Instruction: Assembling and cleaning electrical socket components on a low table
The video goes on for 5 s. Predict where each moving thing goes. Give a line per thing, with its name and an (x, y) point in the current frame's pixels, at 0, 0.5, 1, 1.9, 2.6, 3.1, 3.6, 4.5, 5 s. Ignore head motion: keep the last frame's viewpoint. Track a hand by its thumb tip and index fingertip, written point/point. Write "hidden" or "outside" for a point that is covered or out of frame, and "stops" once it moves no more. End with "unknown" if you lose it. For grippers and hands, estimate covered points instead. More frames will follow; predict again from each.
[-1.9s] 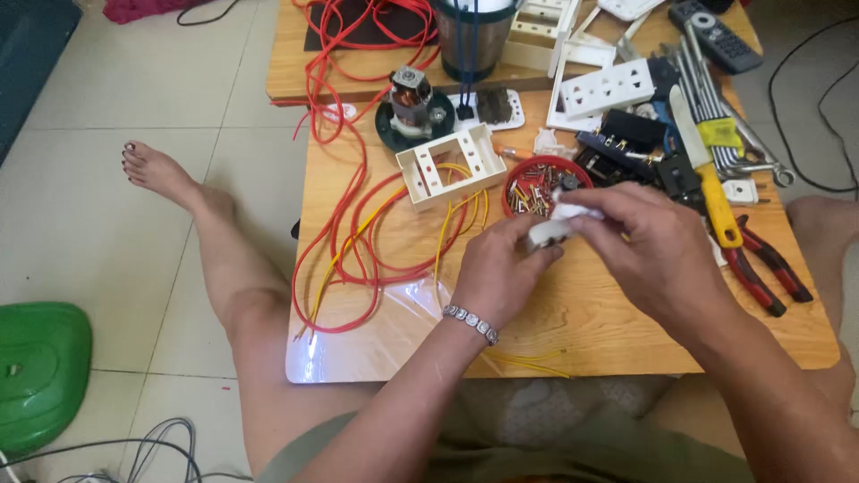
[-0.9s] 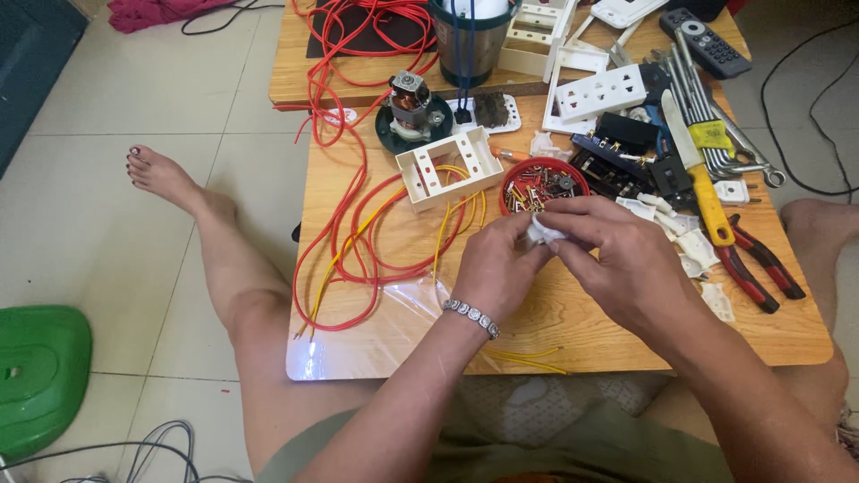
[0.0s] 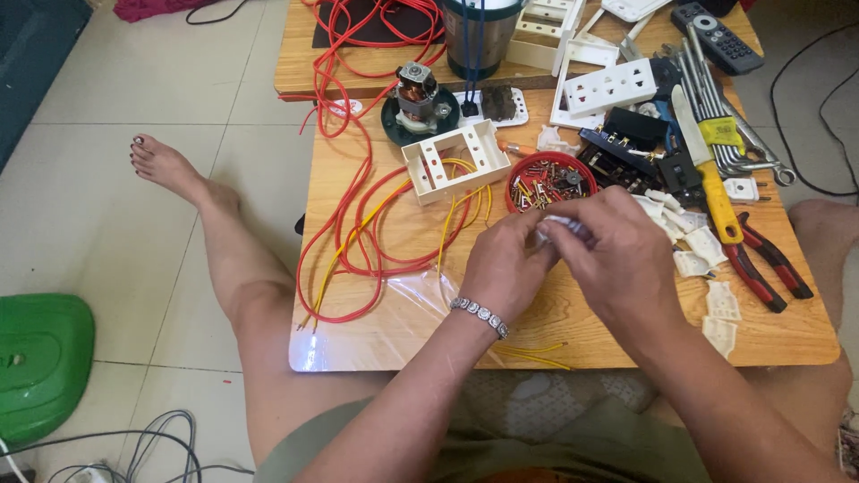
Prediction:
cream plastic socket strip: (544, 236) (549, 229) (543, 227) (548, 248) (552, 250) (560, 249) (564, 232) stops
small white cleaning wipe: (564, 225) (571, 213) (573, 211) (586, 236) (591, 222) (583, 232) (583, 222) (588, 223) (585, 215)
left hand: (556, 246)/(554, 230) (564, 248)/(555, 235) (565, 240)/(552, 217) (552, 270)/(548, 242) (552, 271)/(553, 241) (561, 265)/(561, 251) (584, 245)/(574, 232) (588, 237)/(580, 221) (574, 246)/(571, 219)
right hand: (555, 228)/(553, 214) (567, 213)/(571, 199) (568, 215)/(569, 201) (575, 239)/(579, 224) (576, 231)/(586, 211) (571, 244)/(579, 226) (575, 228)/(583, 211) (582, 230)/(585, 212) (578, 225)/(586, 206)

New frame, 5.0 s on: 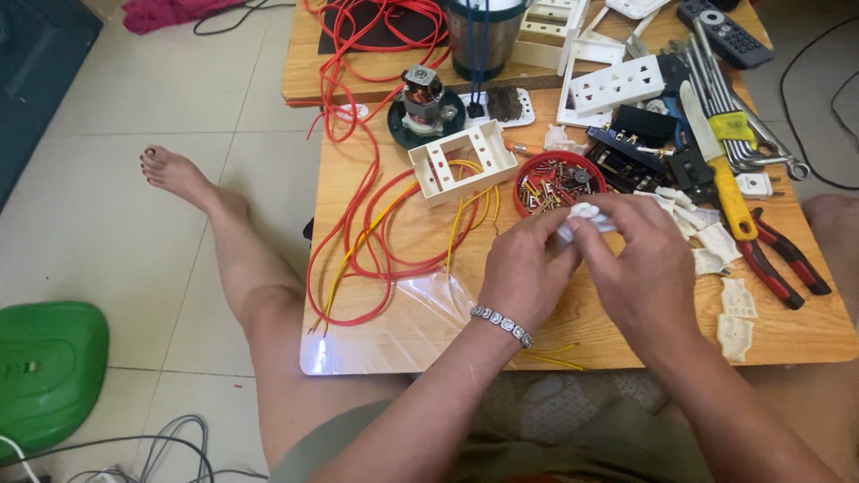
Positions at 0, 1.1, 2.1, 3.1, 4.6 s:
cream plastic socket strip: (566, 231) (551, 240) (554, 254) (572, 247) (563, 245)
small white cleaning wipe: (587, 215) (584, 221) (580, 242) (604, 245) (590, 235)
left hand: (577, 246)/(573, 219) (569, 261)/(564, 230) (556, 271)/(563, 242) stops
right hand: (580, 225)/(588, 205) (571, 233)/(578, 222) (568, 251)/(575, 242) (605, 233)/(612, 233) (595, 240)/(592, 230)

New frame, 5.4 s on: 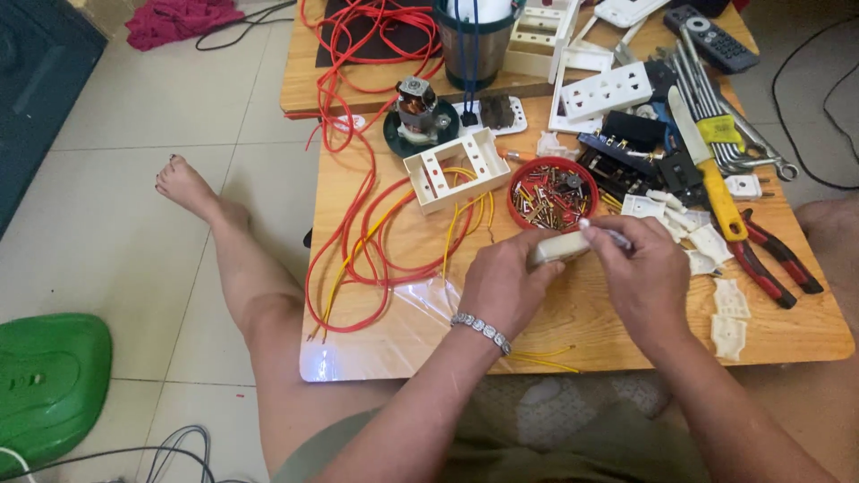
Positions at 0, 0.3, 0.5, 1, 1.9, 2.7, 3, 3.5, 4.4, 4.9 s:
cream plastic socket strip: (562, 246) (537, 255) (560, 246) (557, 245) (545, 253) (558, 240) (541, 246) (543, 253) (550, 260) (568, 252)
small white cleaning wipe: (592, 228) (553, 249) (585, 228) (584, 235) (559, 245) (599, 225) (563, 234) (564, 233) (564, 242) (567, 268)
left hand: (555, 270)/(556, 240) (545, 263)/(550, 241) (554, 269)/(556, 240) (557, 266)/(561, 240) (550, 261)/(557, 242) (551, 262)/(548, 235) (548, 267)/(542, 232) (548, 277)/(547, 226) (555, 275)/(555, 241) (547, 290)/(553, 237)
right hand: (591, 233)/(593, 226) (559, 255)/(555, 237) (589, 241)/(585, 225) (584, 246)/(583, 224) (552, 252)/(553, 236) (592, 230)/(598, 221) (559, 245)/(560, 227) (560, 244)/(564, 230) (556, 249)/(560, 233) (558, 276)/(558, 259)

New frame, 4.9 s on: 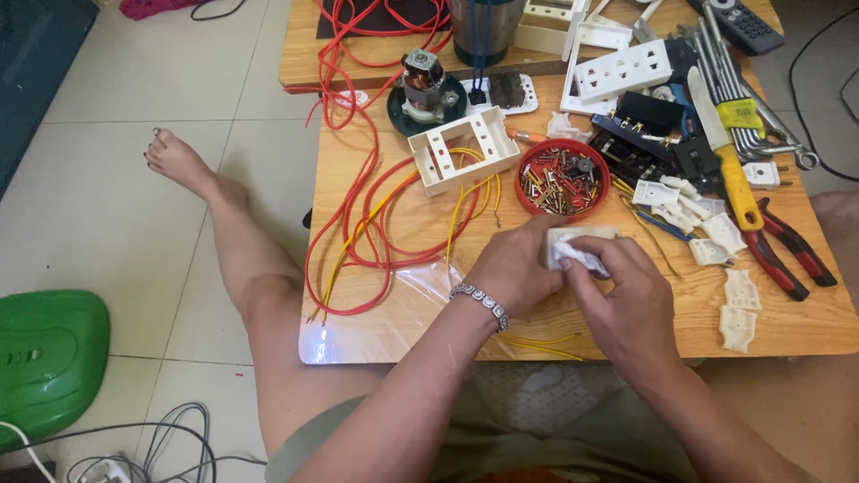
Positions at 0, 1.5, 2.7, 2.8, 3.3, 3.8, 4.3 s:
cream plastic socket strip: (577, 239) (553, 254) (558, 255) (562, 263) (574, 239) (570, 240) (566, 241)
small white cleaning wipe: (576, 255) (567, 235) (579, 243) (582, 243) (578, 264) (613, 257) (610, 258)
left hand: (553, 277)/(561, 223) (555, 276)/(557, 231) (558, 280)/(568, 224) (563, 293)/(568, 242) (553, 283)/(559, 223) (571, 269)/(554, 228) (565, 259)/(547, 232)
right hand: (566, 263)/(567, 245) (561, 249)/(558, 223) (564, 253)/(567, 229) (565, 253)/(567, 230) (560, 271)/(561, 253) (602, 264)/(609, 255) (595, 261)/(607, 254)

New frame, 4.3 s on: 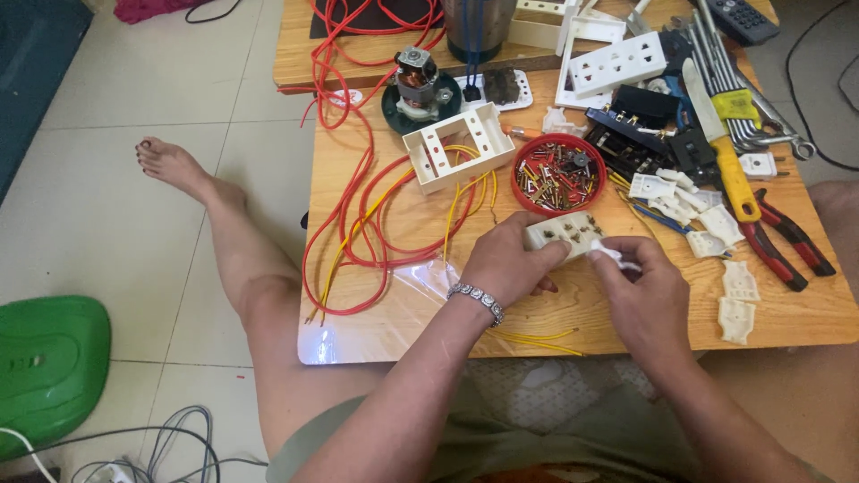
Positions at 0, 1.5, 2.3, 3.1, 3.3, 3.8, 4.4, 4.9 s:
small white cleaning wipe: (609, 254) (617, 230) (609, 222) (600, 234) (592, 235) (587, 235) (593, 232) (542, 243)
left hand: (564, 255)/(546, 228) (553, 263)/(541, 241) (558, 263)/(554, 234) (552, 263)/(547, 238) (553, 263)/(547, 237) (554, 263)/(547, 237) (549, 259)/(551, 237) (545, 256)/(551, 238)
right hand: (595, 256)/(607, 250) (611, 231)/(615, 223) (601, 224)/(610, 217) (601, 245)/(595, 229) (590, 238)/(596, 228) (584, 240)/(594, 232) (593, 240)/(589, 219) (545, 251)/(542, 236)

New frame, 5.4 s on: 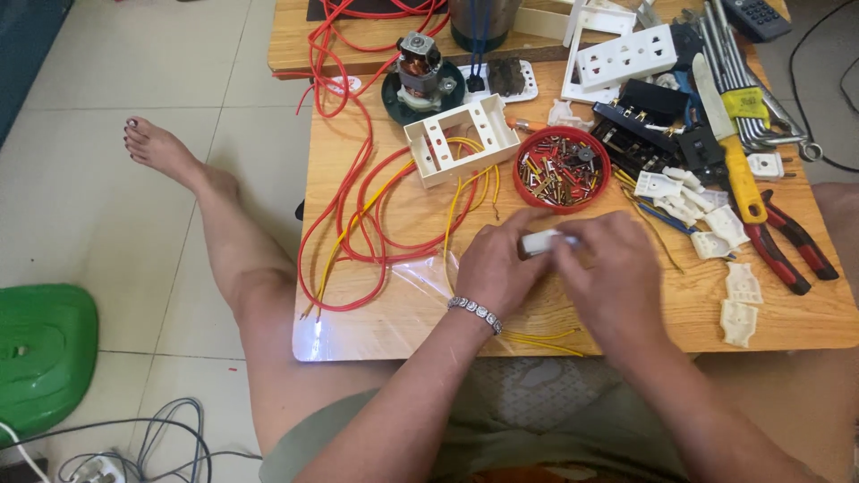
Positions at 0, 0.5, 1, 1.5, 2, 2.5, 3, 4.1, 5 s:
cream plastic socket strip: (544, 241) (562, 234) (575, 229) (532, 242) (558, 230) (572, 224) (579, 217) (567, 236) (544, 237)
small white cleaning wipe: (566, 240) (607, 221) (546, 239) (558, 241) (598, 208) (584, 202) (607, 202) (609, 225) (582, 228)
left hand: (550, 255)/(549, 217) (552, 260)/(541, 205) (539, 247)/(544, 204) (545, 254)/(535, 205) (546, 254)/(541, 199) (581, 248)/(573, 230) (592, 236)/(581, 236) (581, 262)/(557, 241) (553, 253)/(531, 244)
right hand: (557, 246)/(559, 231) (601, 228)/(606, 219) (535, 243)/(539, 234) (545, 243)/(548, 233) (605, 211)/(609, 206) (595, 201)/(596, 189) (607, 194)/(610, 190) (592, 224)/(596, 213) (569, 224)/(572, 221)

